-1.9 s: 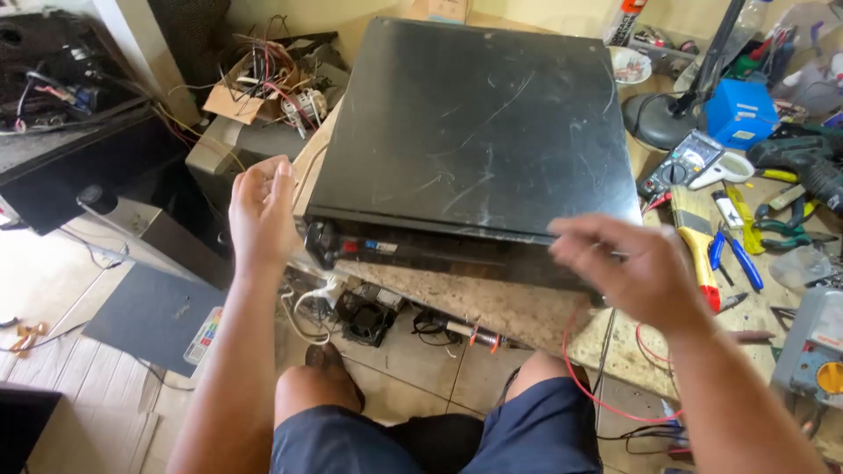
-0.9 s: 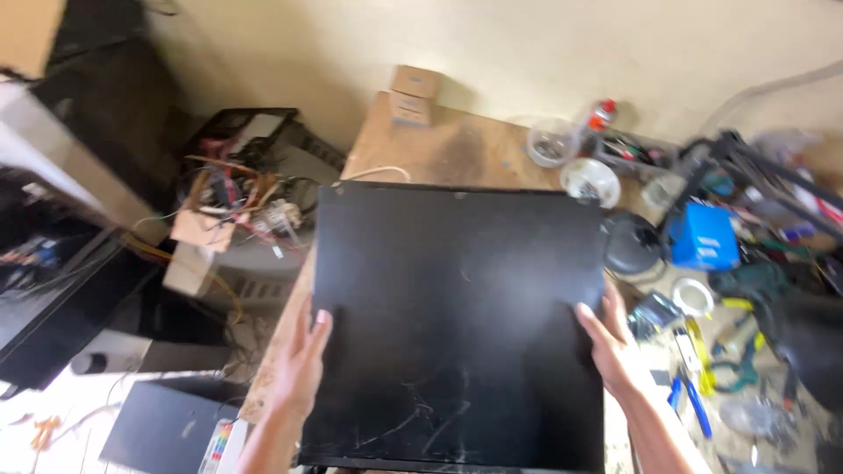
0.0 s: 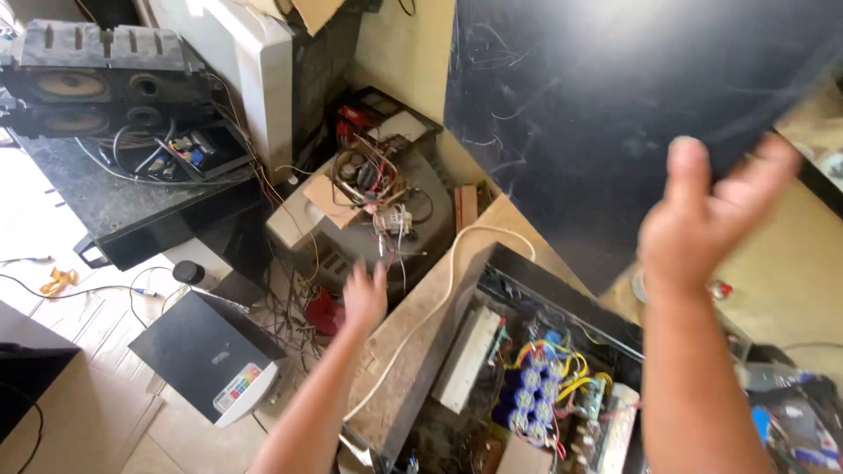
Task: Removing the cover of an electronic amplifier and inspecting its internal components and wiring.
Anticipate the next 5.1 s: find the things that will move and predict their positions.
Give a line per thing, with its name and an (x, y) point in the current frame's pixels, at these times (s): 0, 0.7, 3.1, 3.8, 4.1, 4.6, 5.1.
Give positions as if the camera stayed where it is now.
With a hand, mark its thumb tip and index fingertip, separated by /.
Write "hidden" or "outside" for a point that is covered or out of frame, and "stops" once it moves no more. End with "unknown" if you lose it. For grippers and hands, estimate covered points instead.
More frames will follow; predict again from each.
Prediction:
black metal amplifier cover: (632, 86) (479, 68) hidden (495, 350) hidden hidden hidden
left hand: (381, 265)/(359, 258) (395, 305)/(384, 324) (348, 317)/(358, 300) outside outside outside outside
right hand: (693, 145)/(755, 130) (519, 91)/(529, 87) outside outside outside outside outside

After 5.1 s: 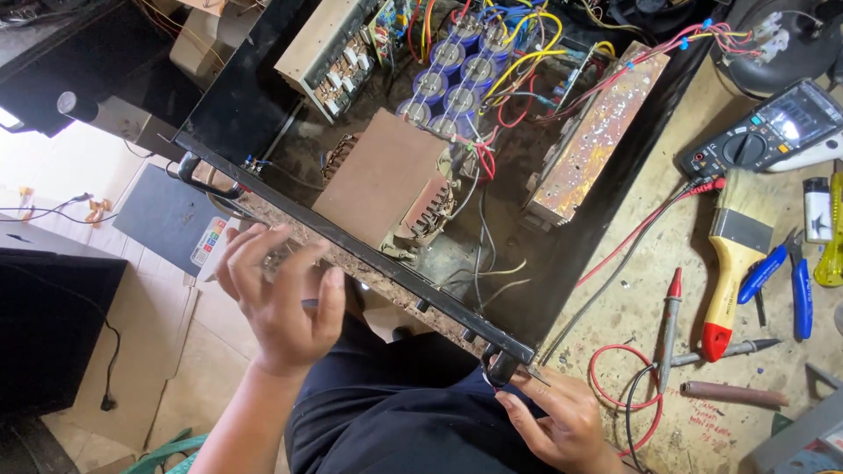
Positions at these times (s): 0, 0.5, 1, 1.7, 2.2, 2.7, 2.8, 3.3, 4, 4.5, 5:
white power plug with cord: (267, 238) (267, 238) (267, 238) (267, 238) (267, 238) (267, 238) (267, 238) (267, 238) (273, 239) (274, 315) (337, 328)
left hand: (335, 269)/(327, 251) (492, 335)/(427, 290) (461, 294)/(420, 279) (413, 211)/(404, 200) (403, 205)/(409, 201) (398, 201)/(410, 204) (402, 202)/(410, 206) (222, 247)/(218, 249) (276, 246)/(270, 245) (276, 324)/(267, 321) (341, 343)/(338, 311)
right hand: (501, 397)/(506, 372) (508, 396)/(507, 377) (510, 393)/(508, 380) (512, 391)/(510, 382) (513, 385)/(513, 379) (520, 383)/(516, 375) (521, 382)/(518, 373) (539, 367)/(529, 364) (542, 370)/(544, 373) (532, 279)/(533, 268) (450, 197)/(431, 193)

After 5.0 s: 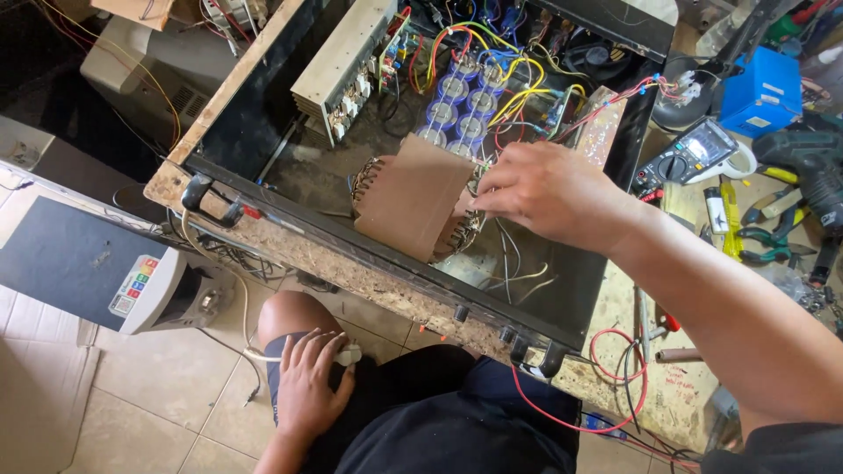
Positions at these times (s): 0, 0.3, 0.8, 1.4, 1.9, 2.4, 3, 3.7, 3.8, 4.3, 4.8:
right hand: (492, 209)/(472, 207) (477, 236)/(469, 232) (481, 220)/(494, 240) (482, 224)/(490, 243) (467, 220)/(464, 238) (464, 237)/(436, 206) (462, 235)/(463, 224) (453, 233)/(453, 225) (452, 232)/(457, 228) (464, 258)/(454, 248) (461, 257)/(458, 253)

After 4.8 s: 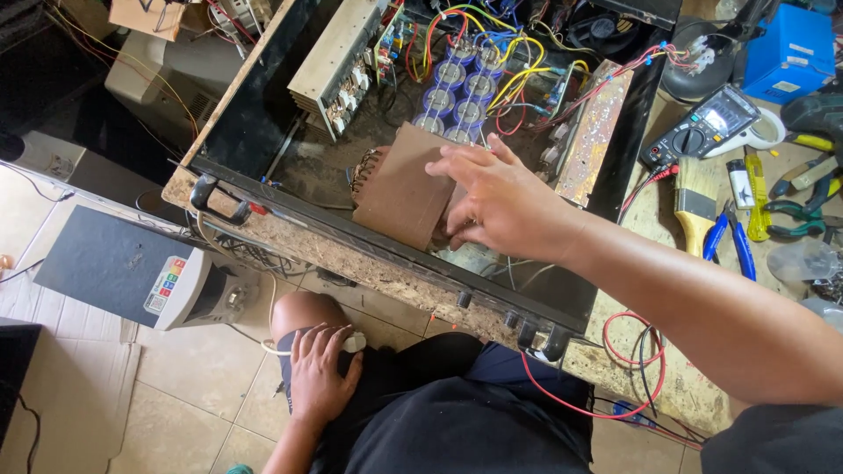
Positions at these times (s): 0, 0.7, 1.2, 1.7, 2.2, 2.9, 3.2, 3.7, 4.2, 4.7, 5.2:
white power plug with cord: (353, 342) (355, 342) (360, 336) (353, 343) (353, 344) (354, 342) (355, 343) (347, 349) (345, 349) (339, 355) (336, 355)
left hand: (361, 355)/(351, 328) (363, 355)/(353, 328) (368, 351)/(359, 326) (360, 357)/(349, 332) (361, 357)/(349, 332) (361, 356)/(350, 331) (362, 357)/(352, 332) (356, 360)/(344, 335) (355, 360)/(344, 335) (349, 364)/(336, 342) (347, 364)/(334, 340)
right hand: (457, 246)/(454, 242) (455, 234)/(450, 237) (444, 226)/(453, 216) (487, 180)/(461, 167) (478, 195)/(450, 173) (468, 175)/(448, 169) (474, 185)/(445, 163) (482, 157)/(445, 164) (472, 153)/(476, 171) (472, 154)/(476, 165) (446, 161)/(454, 168)

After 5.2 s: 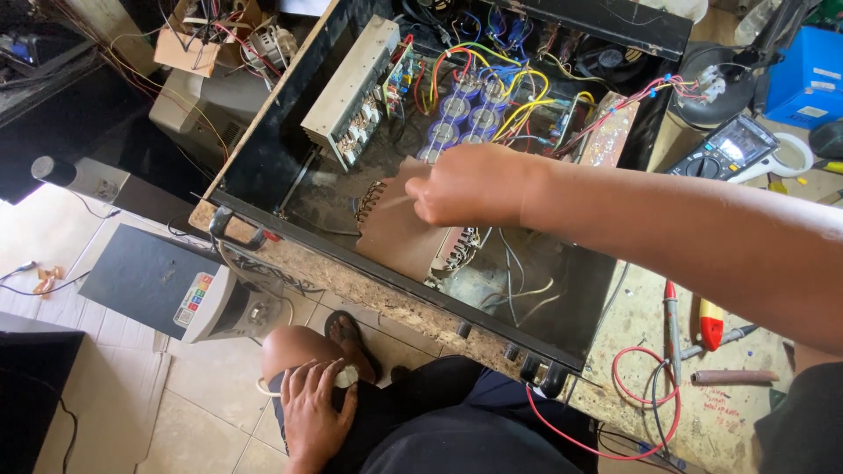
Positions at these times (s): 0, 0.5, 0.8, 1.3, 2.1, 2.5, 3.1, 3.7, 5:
white power plug with cord: (345, 377) (362, 403) (372, 413) (385, 394) (419, 379) (512, 386) (597, 378) (532, 356) (420, 325)
left hand: (355, 387)/(344, 361) (366, 385)/(353, 360) (371, 384)/(359, 360) (378, 381)/(367, 355) (379, 381)/(369, 354) (391, 378)/(381, 350) (416, 373)/(408, 343) (402, 368)/(395, 341) (347, 370)/(336, 355)
right hand: (449, 192)/(456, 199) (450, 198)/(453, 204) (471, 207)/(458, 182) (495, 231)/(501, 245) (472, 257)/(466, 226) (471, 214)/(463, 235) (446, 229)/(426, 250) (521, 220)/(535, 187) (714, 163)/(701, 189)

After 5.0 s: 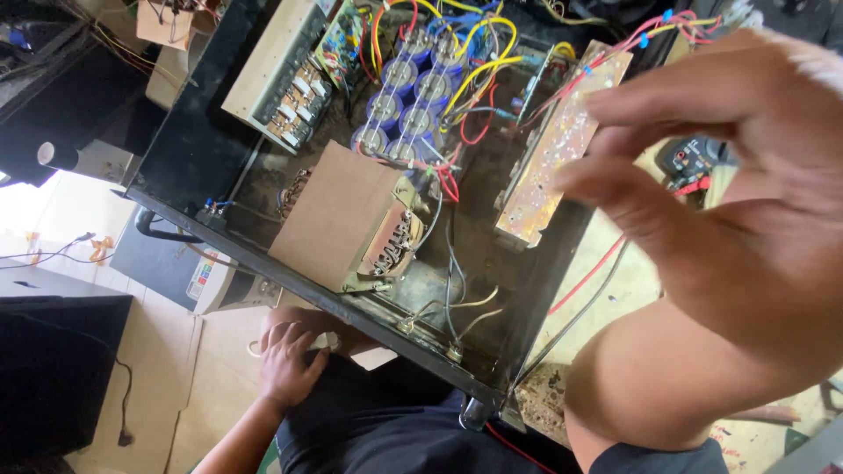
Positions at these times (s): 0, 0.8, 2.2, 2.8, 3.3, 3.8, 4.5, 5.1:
white power plug with cord: (324, 341) (308, 328) (303, 335) (298, 334) (324, 330) (345, 331) stops
red wire bundle with white connectors: (711, 24) (711, 24) (711, 24) (711, 24) (711, 24) (686, 57) (671, 153) (676, 166)
left hand: (327, 352)/(320, 336) (330, 339)/(320, 321) (325, 342)/(318, 324) (323, 342)/(316, 324) (334, 335)/(324, 309) unknown
right hand: (677, 158)/(666, 192) outside outside outside (786, 19)/outside (712, 68)/outside (792, 166)/(723, 152) (669, 196)/(670, 179)

